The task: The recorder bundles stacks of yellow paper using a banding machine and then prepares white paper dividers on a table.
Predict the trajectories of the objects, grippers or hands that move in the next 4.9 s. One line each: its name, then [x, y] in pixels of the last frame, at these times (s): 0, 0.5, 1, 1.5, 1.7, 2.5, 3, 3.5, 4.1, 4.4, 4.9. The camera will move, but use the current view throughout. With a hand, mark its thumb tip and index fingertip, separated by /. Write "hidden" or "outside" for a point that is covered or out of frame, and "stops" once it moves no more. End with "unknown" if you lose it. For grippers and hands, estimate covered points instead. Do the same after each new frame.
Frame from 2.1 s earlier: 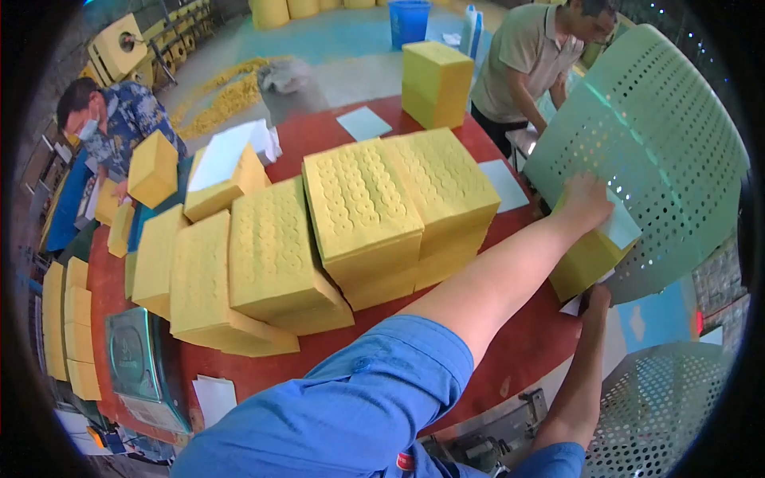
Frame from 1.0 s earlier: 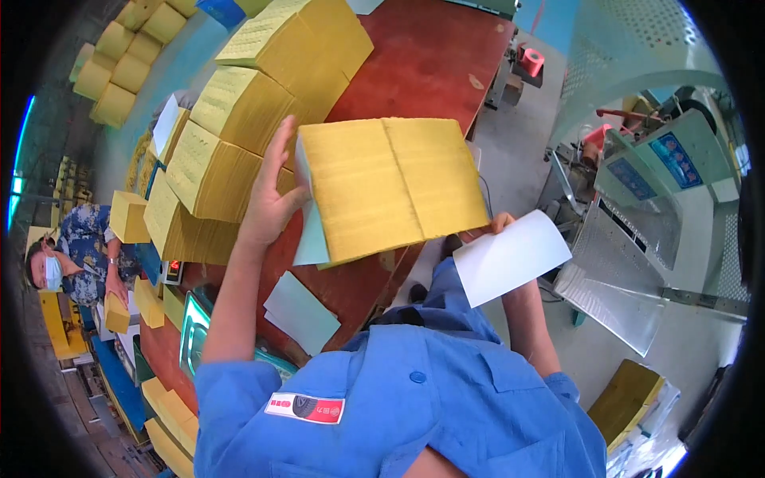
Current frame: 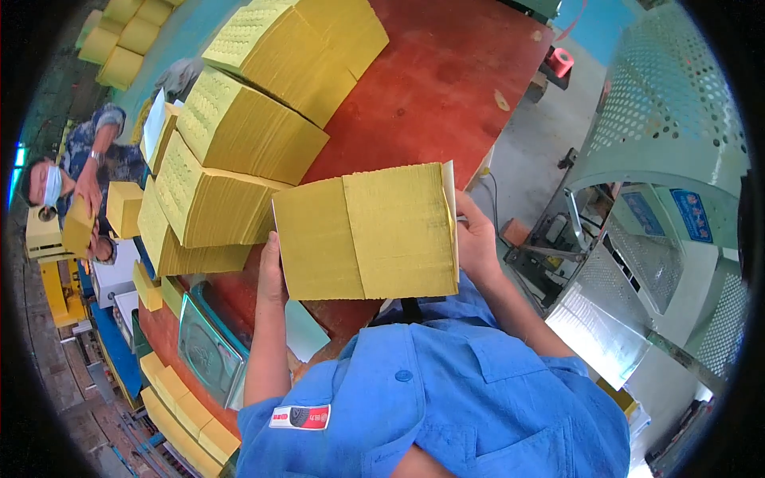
yellow paper stack: [365, 233] [374, 223] [375, 222] [372, 222] [373, 224] [387, 231] [551, 322] [610, 333] [641, 322] stops
white paper sheet: [275, 220] [287, 227] [290, 230] [288, 230] [290, 233] [307, 216] [494, 270] [598, 298] hidden hidden hidden
white paper sheet: [451, 215] [461, 206] [458, 195] [454, 184] [451, 184] [469, 207] [594, 335] [632, 341] hidden hidden hidden
left hand: [268, 232]/[297, 225] [282, 218]/[310, 212] [284, 214]/[314, 206] [282, 214]/[312, 207] [283, 215]/[313, 208] [305, 222]/[332, 211] [516, 287]/[520, 279] [600, 306]/[596, 301] [617, 306]/[616, 298] [618, 317]/[621, 299] [620, 314]/[623, 301]
right hand: [448, 221]/[443, 188] [451, 211]/[448, 194] [465, 195]/[448, 188] [459, 203]/[452, 204] [458, 203]/[456, 207] [466, 215]/[455, 199] [588, 341]/[585, 326] [632, 345]/[629, 334] [651, 348]/[655, 336] [651, 345]/[650, 343] [658, 368]/[670, 359]

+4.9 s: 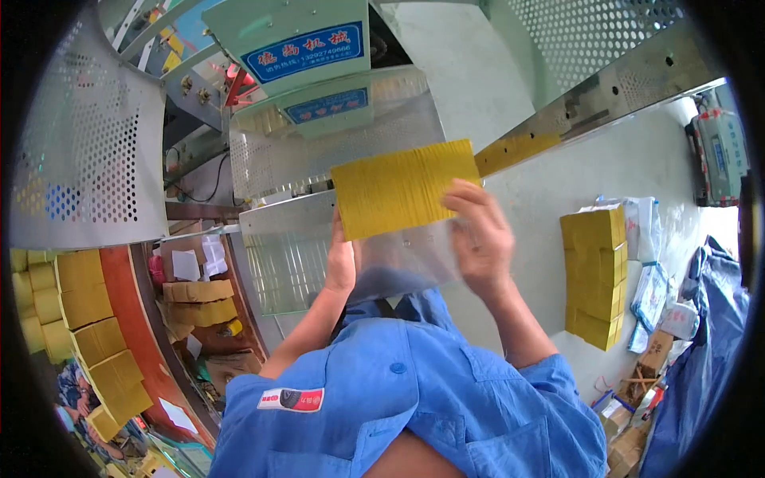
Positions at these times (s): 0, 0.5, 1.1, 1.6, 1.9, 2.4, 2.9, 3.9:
yellow paper stack: [404, 189] [394, 189] [400, 191] [393, 222] [392, 224] [387, 180] [381, 175] [387, 165]
left hand: [341, 229]/[349, 209] [346, 230]/[340, 212] [323, 217]/[335, 200] [317, 217]/[335, 225] [319, 223]/[329, 207] [328, 182]/[332, 164] [333, 188]/[322, 166] [343, 172]/[343, 164]
right hand: [456, 227]/[450, 198] [438, 229]/[431, 197] [458, 211]/[460, 197] [461, 198]/[455, 202] [455, 202]/[443, 187] [446, 164]/[433, 143] [441, 163]/[430, 143] [442, 156]/[433, 149]

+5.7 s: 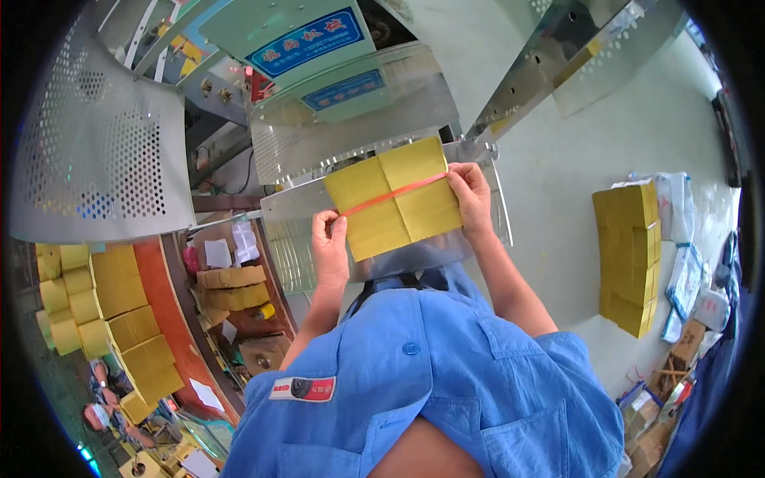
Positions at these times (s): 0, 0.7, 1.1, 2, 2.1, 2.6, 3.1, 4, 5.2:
yellow paper stack: [393, 197] [420, 229] [558, 339] [681, 273] [688, 256] [688, 206] [678, 199] [728, 219] hidden
white paper sheet: [447, 165] [432, 194] hidden hidden hidden hidden hidden hidden hidden
left hand: [342, 219]/[340, 221] [332, 213]/[342, 207] [464, 263]/[468, 260] [643, 218]/[634, 228] [651, 205]/[642, 214] [651, 175]/[643, 184] [645, 176]/[635, 185] [722, 209]/[722, 207] outside
right hand: [451, 175]/[450, 173] [436, 208]/[432, 210] [518, 303]/[510, 299] [637, 281]/[633, 272] [646, 268]/[643, 259] [654, 230]/[649, 223] [648, 230]/[640, 225] [634, 221]/[628, 222] [308, 412]/[310, 415]

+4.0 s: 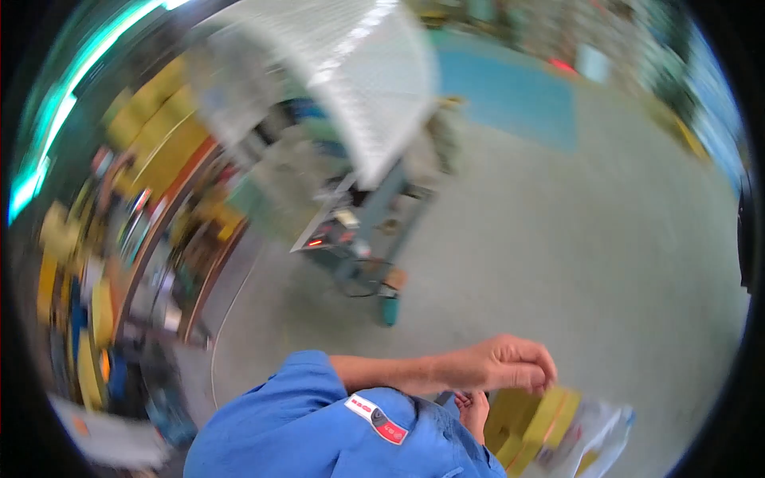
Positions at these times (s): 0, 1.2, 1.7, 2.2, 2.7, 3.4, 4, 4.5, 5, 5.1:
left hand: [534, 382]/[545, 386] [121, 217]/[123, 212] [160, 209]/[162, 210] stops
right hand: [467, 384]/[461, 381] [175, 235]/[173, 240] [168, 199]/[171, 199] [165, 203]/[167, 208] [168, 200]/[169, 201] [163, 205]/[165, 207] stops

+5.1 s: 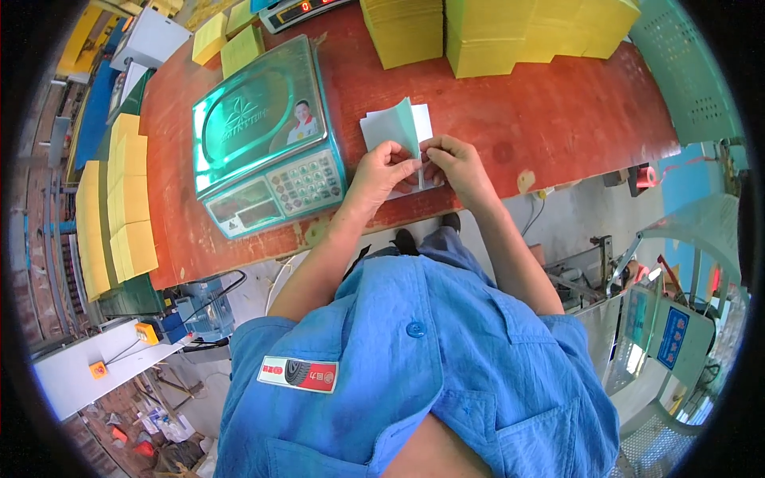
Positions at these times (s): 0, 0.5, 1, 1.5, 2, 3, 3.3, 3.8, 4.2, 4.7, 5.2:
yellow paper stack: [404, 30] [404, 30] [404, 30] [404, 30] [404, 30] [404, 30] [404, 30] [404, 30] [404, 30] [404, 30] outside
white paper sheet: [397, 130] [394, 136] [391, 131] [385, 129] [390, 130] [394, 164] [428, 156] outside outside outside outside
white paper sheet: hidden hidden hidden hidden [419, 144] [432, 159] [462, 156] [497, 112] [483, 117] [450, 141] [403, 161]
left hand: [417, 161]/[413, 159] [405, 168]/[405, 163] [414, 161]/[414, 161] [416, 160]/[412, 163] [409, 163]/[412, 166] [393, 171]/[387, 177] [409, 159]/[403, 175] outside outside outside outside
right hand: [430, 151]/[420, 152] [441, 154]/[434, 147] [429, 170]/[424, 157] [428, 172]/[423, 159] [442, 156]/[445, 140] [445, 160]/[461, 169] [477, 160]/[480, 158] [525, 122]/[523, 123] [507, 119]/[510, 122] [478, 138]/[477, 138] [432, 150]/[421, 131]

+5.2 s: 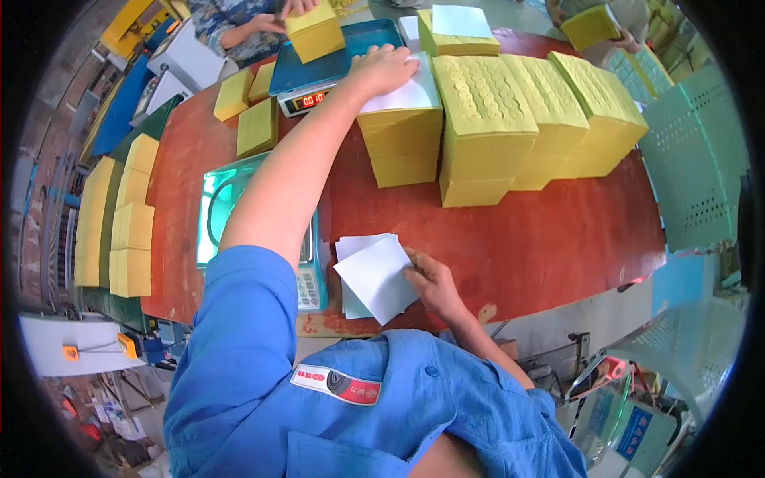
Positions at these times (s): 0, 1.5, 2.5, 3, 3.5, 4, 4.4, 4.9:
yellow paper stack: [400, 123] [413, 184] [421, 241] [462, 320] [452, 311] [519, 443] [516, 457] [518, 458]
white paper sheet: [404, 88] [417, 138] [414, 213] [444, 332] [395, 251] [520, 426] hidden hidden
white paper sheet: [380, 278] [376, 304] [427, 345] [468, 349] [476, 355] outside outside outside
left hand: [412, 64]/[404, 55] [411, 110]/[404, 104] [426, 170]/[413, 141] [485, 297]/[496, 252] [429, 241]/[441, 234] [544, 421]/[548, 421] [534, 432]/[536, 429] [544, 441]/[538, 435]
right hand: [408, 272]/[402, 251] [401, 293]/[401, 284] [455, 340]/[451, 331] [476, 343]/[465, 321] [480, 366]/[479, 347] outside/[520, 477] outside outside/[521, 477]

